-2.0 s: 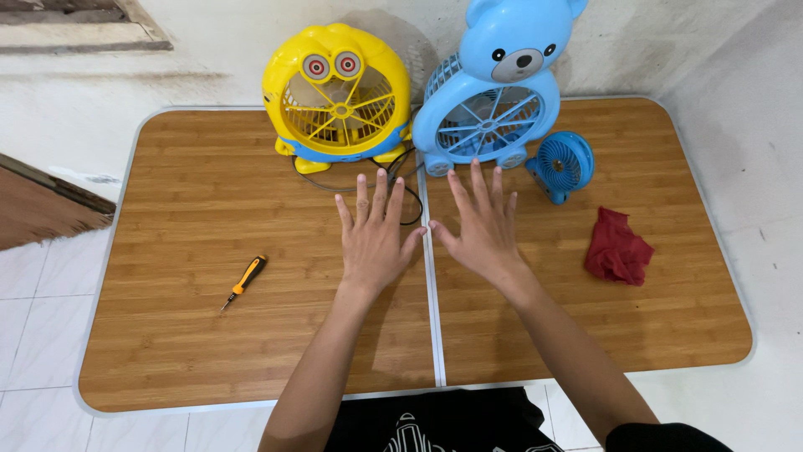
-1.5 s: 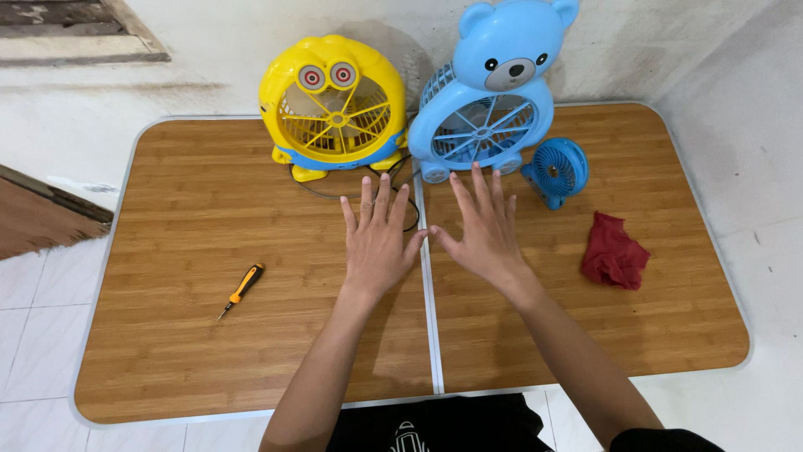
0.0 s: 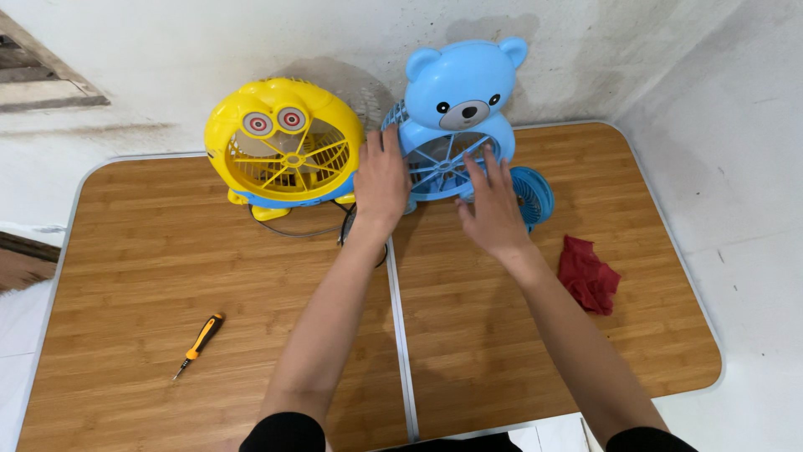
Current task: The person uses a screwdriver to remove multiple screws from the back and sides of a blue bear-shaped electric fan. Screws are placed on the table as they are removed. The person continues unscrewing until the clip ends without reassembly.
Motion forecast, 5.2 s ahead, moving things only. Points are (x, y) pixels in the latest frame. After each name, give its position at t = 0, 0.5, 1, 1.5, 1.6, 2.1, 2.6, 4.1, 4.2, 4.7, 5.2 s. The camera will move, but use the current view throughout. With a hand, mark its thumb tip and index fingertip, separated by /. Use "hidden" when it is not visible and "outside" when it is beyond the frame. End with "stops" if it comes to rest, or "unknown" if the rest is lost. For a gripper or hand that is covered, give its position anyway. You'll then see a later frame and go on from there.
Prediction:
blue bear-shaped electric fan: (452, 132) (449, 142) (455, 167) (440, 199) (435, 205) (373, 251) (344, 264) (384, 270) (382, 271) (390, 273) (393, 277)
left hand: (401, 165)/(392, 127) (391, 182)/(385, 136) (393, 198)/(389, 161) (378, 229)/(372, 192) (368, 234)/(367, 198) (322, 274)/(285, 245) (250, 307)/(248, 297) (358, 274)/(336, 243) (364, 275)/(340, 240) (369, 273)/(347, 235) (356, 277)/(335, 243)
right hand: (459, 203)/(469, 155) (488, 185)/(512, 142) (502, 193)/(513, 161) (481, 245)/(497, 223) (479, 252)/(491, 222) (416, 301)/(419, 276) (424, 224)/(429, 201) (415, 247)/(424, 215) (408, 251)/(416, 222) (415, 257)/(424, 228) (367, 265)/(367, 242)

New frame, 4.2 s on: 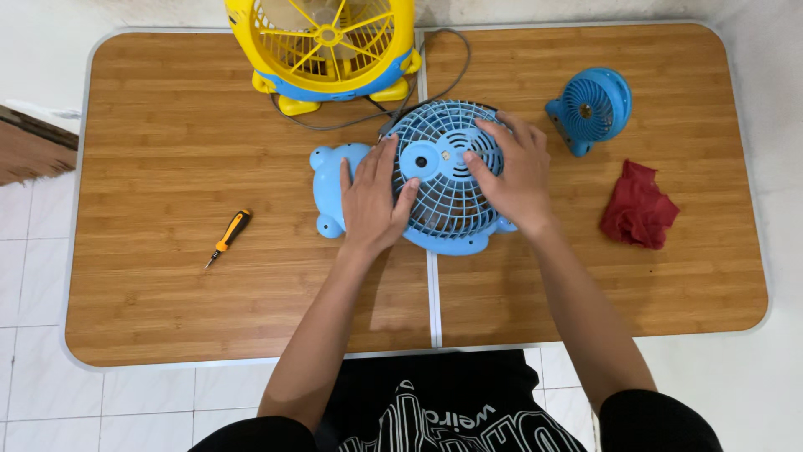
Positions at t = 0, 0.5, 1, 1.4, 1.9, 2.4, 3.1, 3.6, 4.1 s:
blue bear-shaped electric fan: (430, 180) (438, 183) (442, 188) (439, 183) (439, 183) (441, 176) (445, 173) stops
orange and black screwdriver: (230, 236) (230, 236) (230, 236) (230, 236) (245, 222) (284, 200) (341, 194) (352, 196) (361, 190)
left hand: (416, 180)/(391, 139) (422, 179)/(401, 133) (409, 182)/(388, 140) (281, 202)/(258, 173) (240, 227)/(227, 207) (271, 206)/(257, 183) (328, 202)/(320, 175) (332, 204)/(336, 178) (349, 202)/(346, 178)
right hand: (466, 159)/(480, 126) (474, 166)/(488, 134) (421, 169)/(425, 143) (301, 197)/(287, 169) (310, 194)/(301, 167) (342, 192)/(326, 179) (357, 216)/(346, 192) (363, 216)/(353, 193) (364, 210)/(357, 192)

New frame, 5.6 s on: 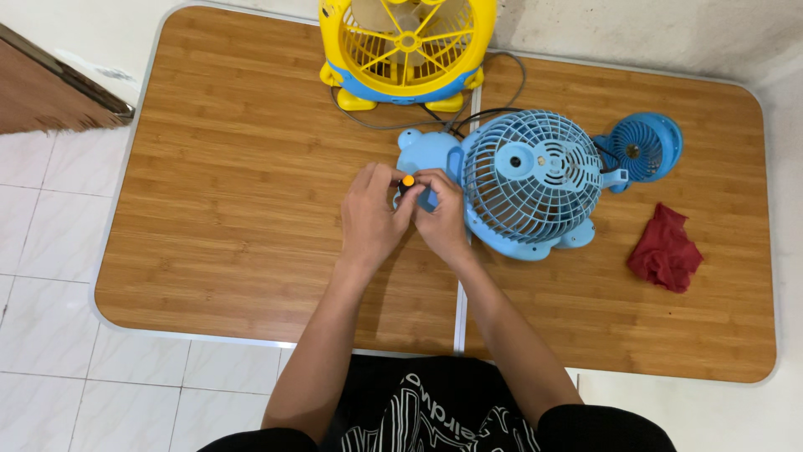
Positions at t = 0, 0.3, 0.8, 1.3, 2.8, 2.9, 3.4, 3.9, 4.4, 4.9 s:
left hand: (419, 189)/(401, 178) (409, 190)/(411, 166) (409, 195)/(403, 175) (409, 186)/(420, 161) (412, 192)/(413, 174) (418, 190)/(406, 178) (413, 183)/(427, 164) (434, 190)/(407, 180) (415, 183)/(428, 163) (432, 189)/(408, 175)

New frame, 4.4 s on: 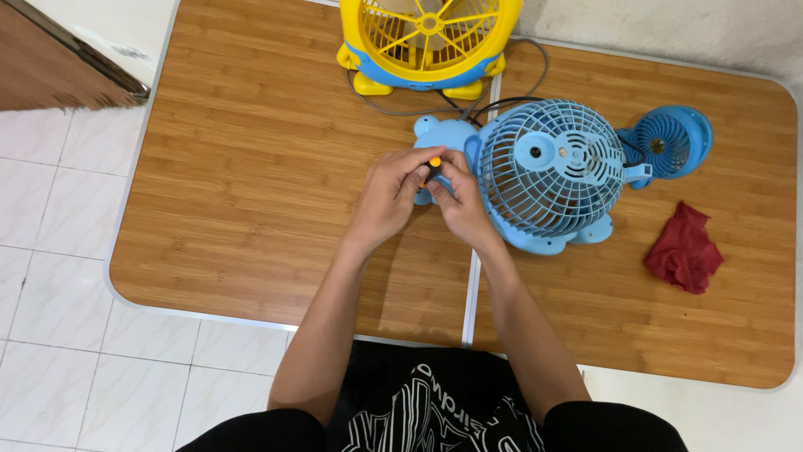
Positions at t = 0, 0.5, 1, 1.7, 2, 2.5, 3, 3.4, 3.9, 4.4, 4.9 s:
orange and black screwdriver: (430, 169) (428, 173) (431, 165) (432, 163) (430, 163) (438, 159) (441, 165) (440, 166) (444, 163) (448, 161) (455, 164)
left hand: (427, 168)/(442, 148) (445, 175)/(421, 160) (429, 176)/(437, 145) (436, 175)/(434, 137) (430, 173)/(436, 141) (444, 169)/(423, 150) (419, 201)/(413, 191) (418, 197)/(413, 193) (413, 192)/(410, 189) (418, 187)/(411, 183) (405, 183)/(402, 177)
right hand: (427, 183)/(422, 167) (423, 188)/(427, 171) (427, 184)/(424, 165) (425, 182)/(423, 168) (426, 181)/(424, 167) (431, 177)/(427, 166) (437, 172)/(431, 162) (437, 174)/(432, 163) (438, 175)/(431, 165) (441, 174)/(433, 164) (448, 176)/(441, 165)

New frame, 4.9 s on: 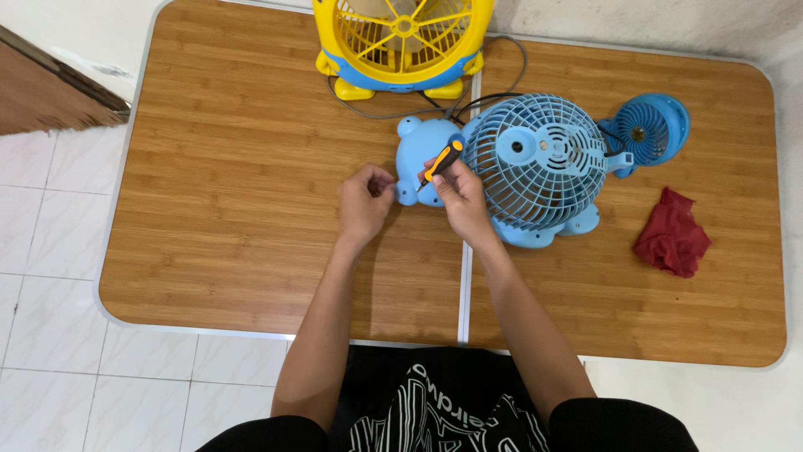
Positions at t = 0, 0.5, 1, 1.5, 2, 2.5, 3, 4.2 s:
orange and black screwdriver: (440, 164) (439, 160) (452, 175) (446, 174) (448, 179) (447, 181) (451, 185) (449, 179)
left hand: (392, 186)/(390, 180) (332, 184)/(331, 178) (415, 215)/(393, 175) (422, 204)/(399, 178) (445, 197)/(438, 156) (455, 190)/(456, 161) (451, 195)/(463, 167) (449, 192)/(451, 148)
right hand: (435, 176)/(427, 166) (429, 175)/(429, 167) (443, 190)/(441, 181) (438, 190)/(435, 185) (453, 195)/(452, 179) (478, 166)/(474, 154) (467, 173)/(469, 169) (450, 182)/(452, 174)

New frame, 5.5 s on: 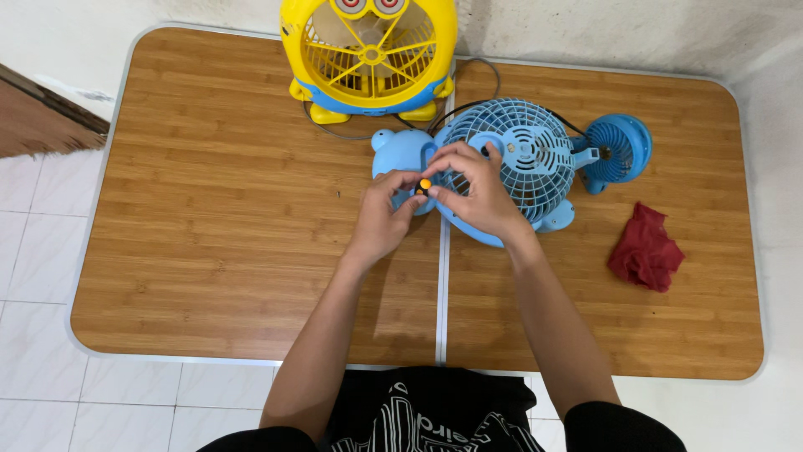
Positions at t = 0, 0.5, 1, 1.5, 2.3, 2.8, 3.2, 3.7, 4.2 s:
right hand: (428, 192)/(427, 181) (424, 196)/(430, 187) (432, 186)/(423, 188) (431, 189)/(421, 189) (426, 199)/(421, 188) (424, 203)/(432, 190) (421, 206)/(433, 194) (427, 199)/(422, 190) (427, 199)/(427, 190)

